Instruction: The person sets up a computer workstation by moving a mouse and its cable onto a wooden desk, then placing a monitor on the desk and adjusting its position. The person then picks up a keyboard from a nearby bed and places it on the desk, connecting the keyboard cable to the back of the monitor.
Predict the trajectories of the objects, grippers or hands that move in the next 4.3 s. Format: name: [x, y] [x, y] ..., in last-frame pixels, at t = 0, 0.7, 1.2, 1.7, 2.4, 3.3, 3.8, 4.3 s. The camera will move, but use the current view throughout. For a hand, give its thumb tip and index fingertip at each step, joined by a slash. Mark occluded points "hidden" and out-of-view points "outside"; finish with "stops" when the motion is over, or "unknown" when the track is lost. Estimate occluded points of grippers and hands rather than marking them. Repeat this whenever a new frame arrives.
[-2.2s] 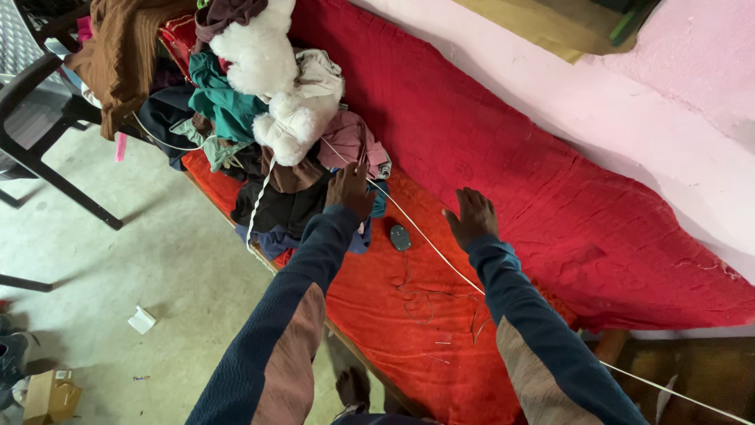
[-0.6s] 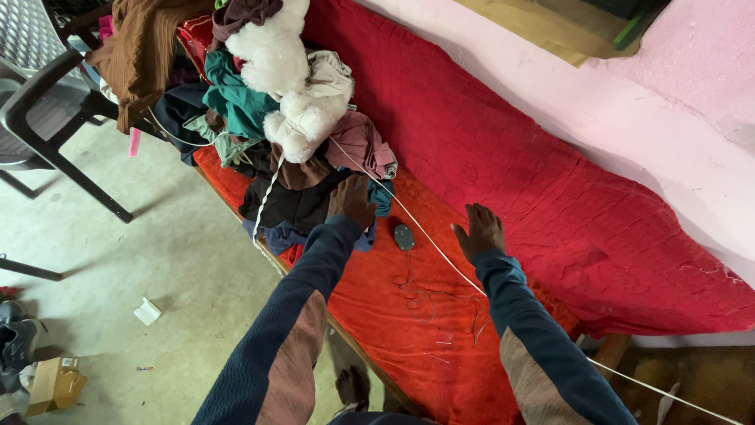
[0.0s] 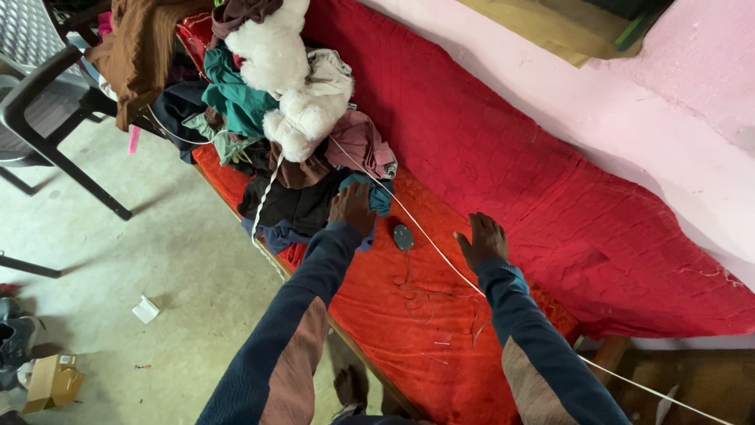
left hand: [375, 211]/[365, 184] [392, 176]/[384, 149] [394, 163]/[385, 136] [394, 167]/[387, 140] [391, 171]/[383, 147] [392, 183]/[384, 160] [396, 184]/[388, 157] [390, 188]/[383, 164]
right hand: [458, 234]/[471, 214] [459, 197]/[474, 176] [468, 185]/[483, 166] [468, 190]/[483, 170] [468, 195]/[483, 175] [467, 203]/[482, 182] [468, 207]/[483, 186] [464, 208]/[479, 189]

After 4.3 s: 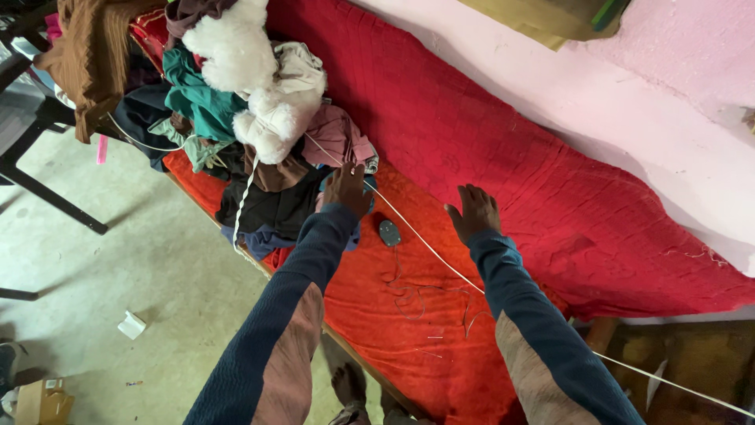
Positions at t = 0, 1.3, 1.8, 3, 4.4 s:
left hand: [370, 193]/[360, 168] [346, 271]/[339, 246] [348, 280]/[342, 255] [352, 210]/[345, 187] [356, 229]/[353, 205]
right hand: [448, 207]/[462, 186] [393, 304]/[405, 284] [381, 319]/[391, 299] [407, 227]/[420, 209] [390, 260]/[405, 244]

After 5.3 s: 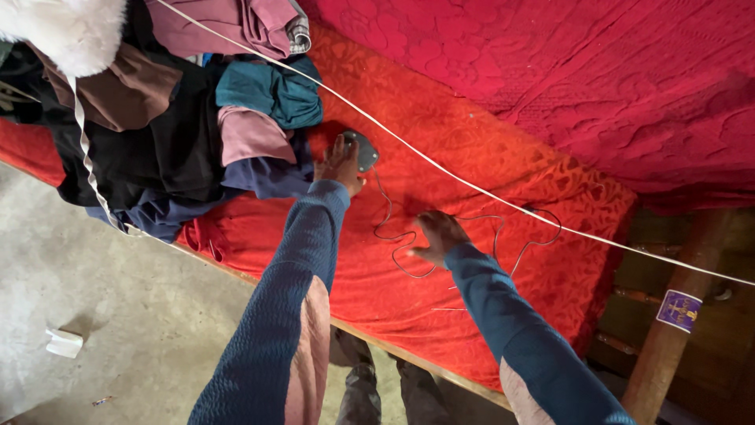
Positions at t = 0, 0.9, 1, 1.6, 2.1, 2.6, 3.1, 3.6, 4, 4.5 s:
black wired computer mouse: [361, 151] [360, 155] [358, 157] [353, 153] [353, 154] [354, 152] [362, 150] [369, 143] [368, 142] [379, 148]
left hand: [363, 184]/[353, 142] [376, 179]/[345, 131] [376, 180]/[350, 133] [388, 198]/[371, 199] [362, 213]/[360, 220] [356, 218]/[344, 207] [356, 201]/[350, 193] [383, 158]/[378, 166] [389, 162]/[391, 169] [409, 182]/[413, 190]
right hand: [411, 249]/[416, 224] [423, 245]/[431, 241] [418, 242]/[424, 241] [390, 237]/[399, 236] [454, 219]/[460, 189] [490, 199]/[496, 184] [494, 176]/[497, 147] [436, 195]/[418, 168] [433, 206]/[417, 196] [473, 163]/[486, 164]

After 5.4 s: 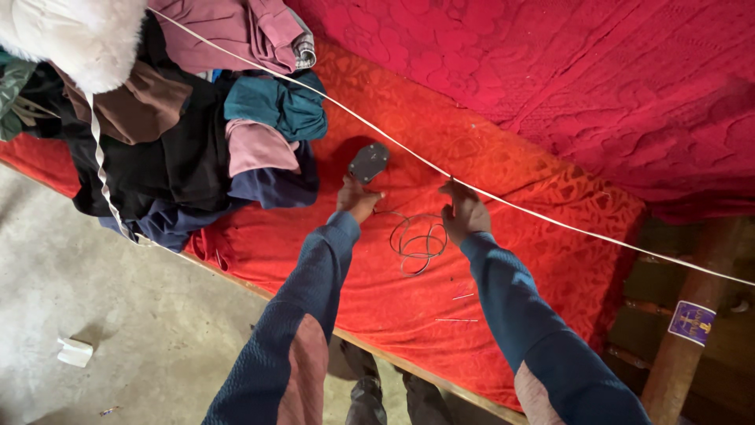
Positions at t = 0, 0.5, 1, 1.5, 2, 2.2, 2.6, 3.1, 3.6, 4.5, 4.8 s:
black wired computer mouse: [368, 162] [371, 163] [374, 172] [387, 182] [393, 187] [401, 192] [444, 213] [501, 207] [581, 227] outside outside
left hand: [383, 191]/[356, 178] [379, 196]/[361, 180] [377, 202]/[364, 187] [377, 198]/[369, 191] [385, 202]/[381, 204] [388, 204]/[384, 208] [429, 198]/[423, 198] [501, 191]/[496, 193] [606, 223]/[565, 224] outside outside
right hand: [443, 207]/[442, 190] [402, 263]/[411, 222] [420, 261]/[426, 252] [424, 250]/[439, 240] [457, 249]/[460, 240] [489, 247]/[496, 237] [564, 269]/[572, 259] [692, 315]/[708, 298] outside outside unknown

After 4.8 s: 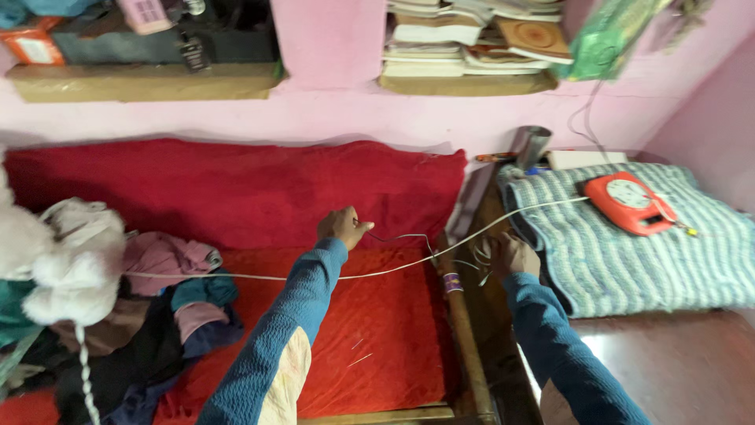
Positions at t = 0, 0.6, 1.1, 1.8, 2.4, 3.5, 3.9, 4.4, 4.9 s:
black wired computer mouse: [355, 222] hidden hidden hidden hidden outside outside outside outside
left hand: [372, 223]/[353, 223] [441, 221]/[422, 221] [459, 216]/[441, 212] [454, 215]/[437, 210] [515, 245]/[494, 235] outside outside outside outside
right hand: [492, 241]/[493, 238] [558, 273]/[559, 276] [592, 279]/[596, 282] [638, 313]/[644, 320] outside outside outside outside outside

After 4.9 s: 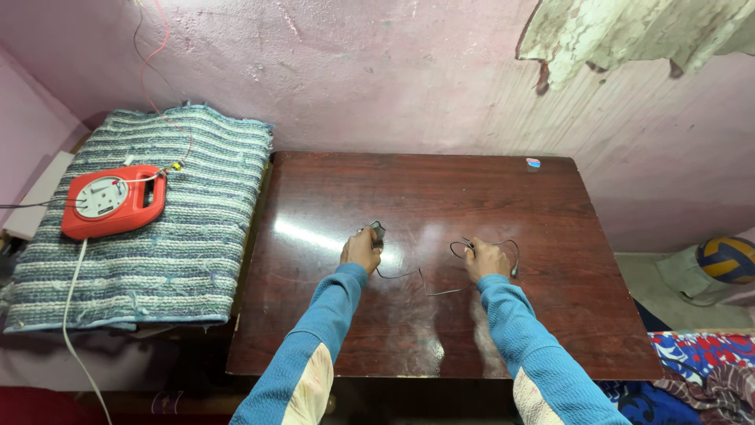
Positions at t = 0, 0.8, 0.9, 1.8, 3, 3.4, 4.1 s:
black wired computer mouse: [376, 234] [391, 240] [393, 243] [396, 242] [410, 252] [412, 257] [402, 250]
left hand: [380, 249]/[372, 236] [398, 286]/[392, 271] [401, 289]/[393, 276] [405, 293]/[394, 275] [413, 310]/[402, 292] [414, 311]/[405, 299] [404, 278]/[406, 244]
right hand: [466, 248]/[472, 248] [482, 266]/[487, 264] [485, 269]/[490, 266] [488, 271]/[493, 269] [497, 286]/[502, 281] [494, 279]/[509, 266] [460, 302]/[470, 261]

